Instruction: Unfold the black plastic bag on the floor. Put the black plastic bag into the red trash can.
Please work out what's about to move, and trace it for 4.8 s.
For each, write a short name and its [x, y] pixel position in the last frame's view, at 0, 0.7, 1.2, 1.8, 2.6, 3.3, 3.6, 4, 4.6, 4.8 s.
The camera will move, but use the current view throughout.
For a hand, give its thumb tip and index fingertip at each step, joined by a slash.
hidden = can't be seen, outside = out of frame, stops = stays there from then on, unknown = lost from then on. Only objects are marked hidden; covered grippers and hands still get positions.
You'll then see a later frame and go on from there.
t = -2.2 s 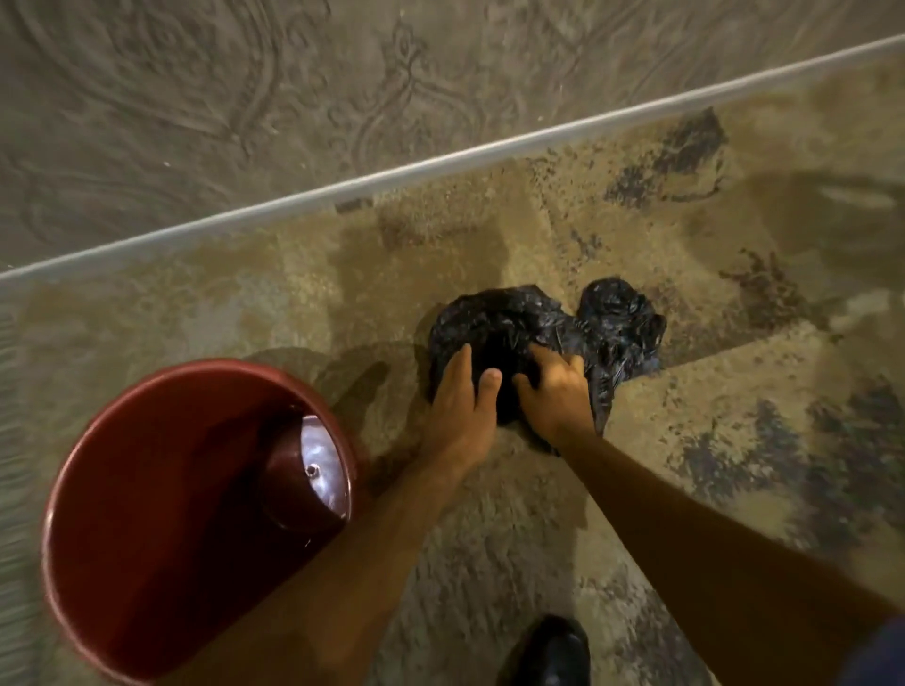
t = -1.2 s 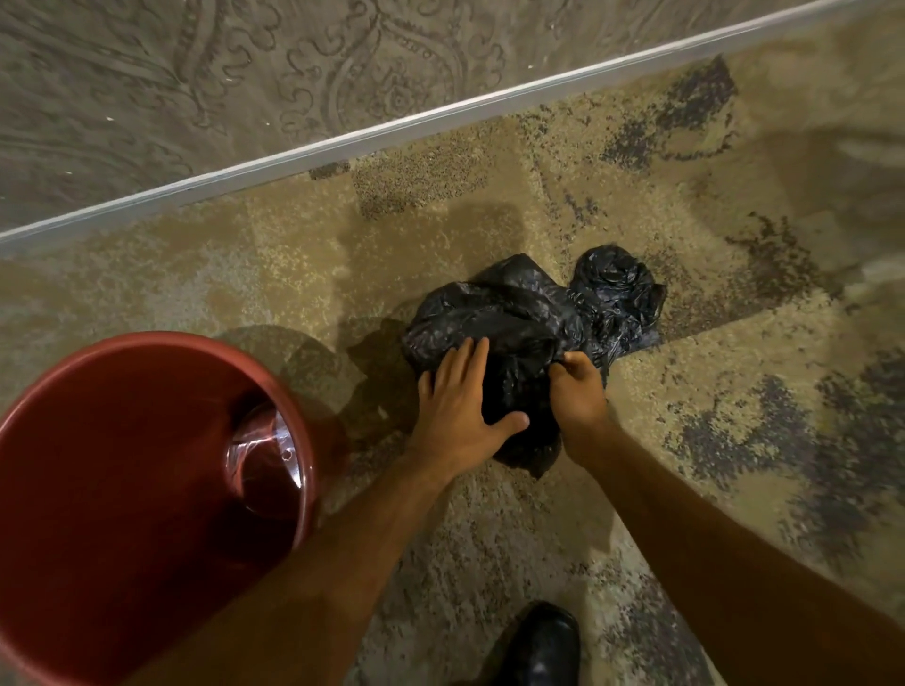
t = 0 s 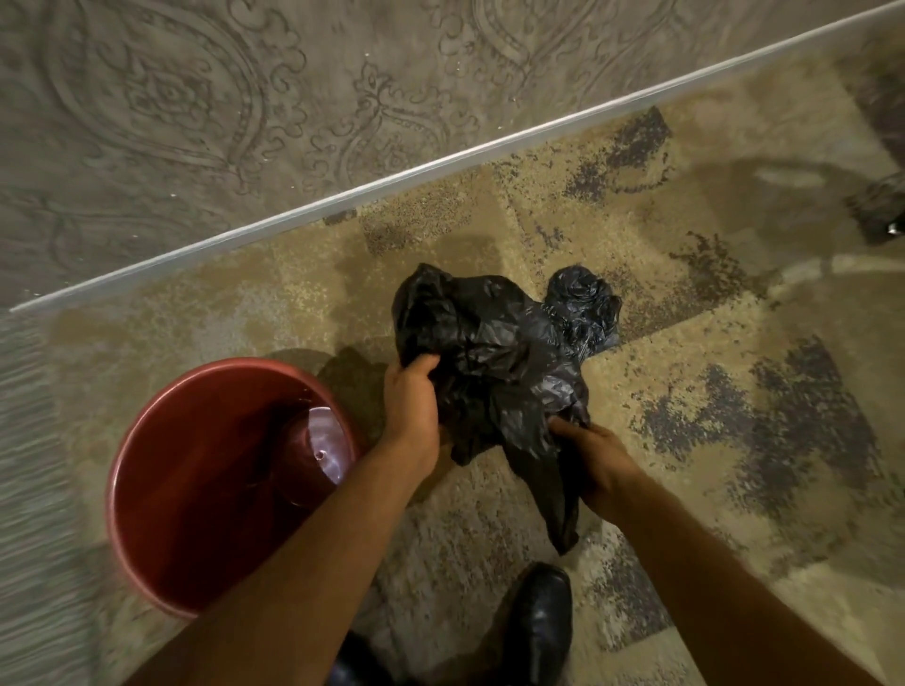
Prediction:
black plastic bag: [495, 371] [590, 367] [492, 435] [483, 449] [170, 489] [121, 608] [100, 655] [132, 548] [196, 464] [215, 459]
left hand: [439, 355]/[435, 343] [534, 363]/[524, 304] [491, 396]/[473, 386] [386, 355]/[369, 352] outside outside/[37, 677] outside [38, 558]/[47, 489] [100, 496]/[108, 439] [122, 490]/[131, 441]
right hand: [544, 428]/[542, 427] [501, 439]/[506, 394] [528, 413]/[513, 422] [639, 377]/[627, 381] [456, 473]/[429, 433] [349, 584]/[321, 511] [351, 525]/[322, 481] [333, 455]/[319, 434] [310, 355]/[292, 344] [307, 355]/[298, 343]

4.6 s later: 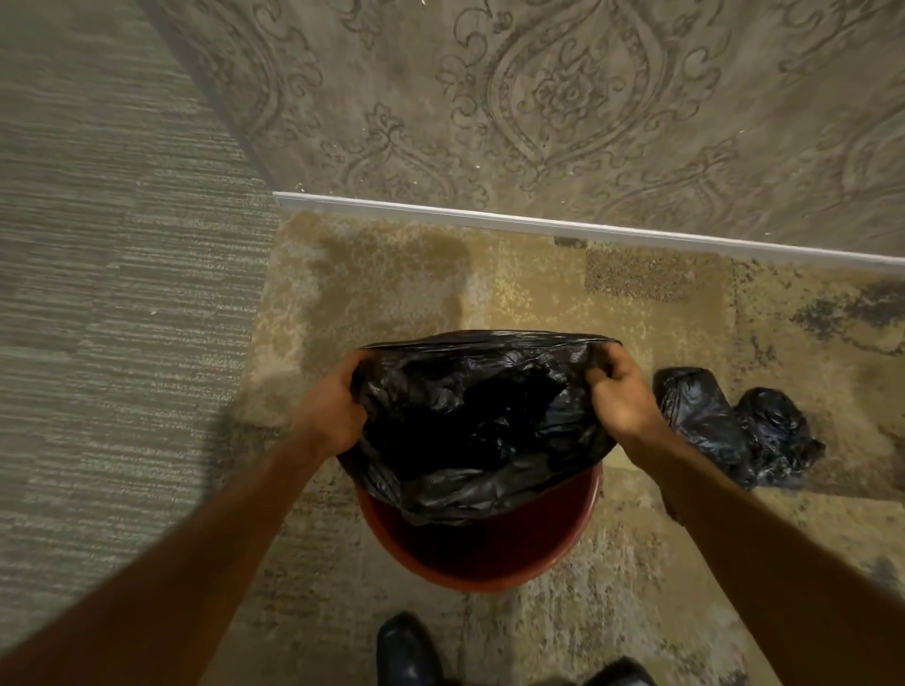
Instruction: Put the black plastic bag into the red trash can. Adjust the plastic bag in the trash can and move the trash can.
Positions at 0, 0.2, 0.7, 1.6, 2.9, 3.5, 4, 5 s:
black plastic bag: [478, 421] [473, 421] [481, 418] [478, 464] [474, 443] [489, 459] [483, 460] [476, 270]
red trash can: [478, 474] [478, 474] [478, 474] [478, 474] [478, 474] [478, 474] [478, 474] [477, 271]
left hand: [355, 400]/[380, 354] [359, 400]/[376, 361] [353, 438]/[372, 403] [403, 567]/[411, 552] [451, 494]/[436, 442] [476, 369]/[464, 385] [390, 480]/[344, 424] [380, 289]/[375, 247]
right hand: [592, 371]/[578, 352] [579, 367]/[569, 351] [600, 412]/[598, 396] [561, 540]/[556, 519] [516, 478]/[512, 440] [475, 550]/[498, 543] [603, 460]/[623, 410] [573, 285]/[583, 245]

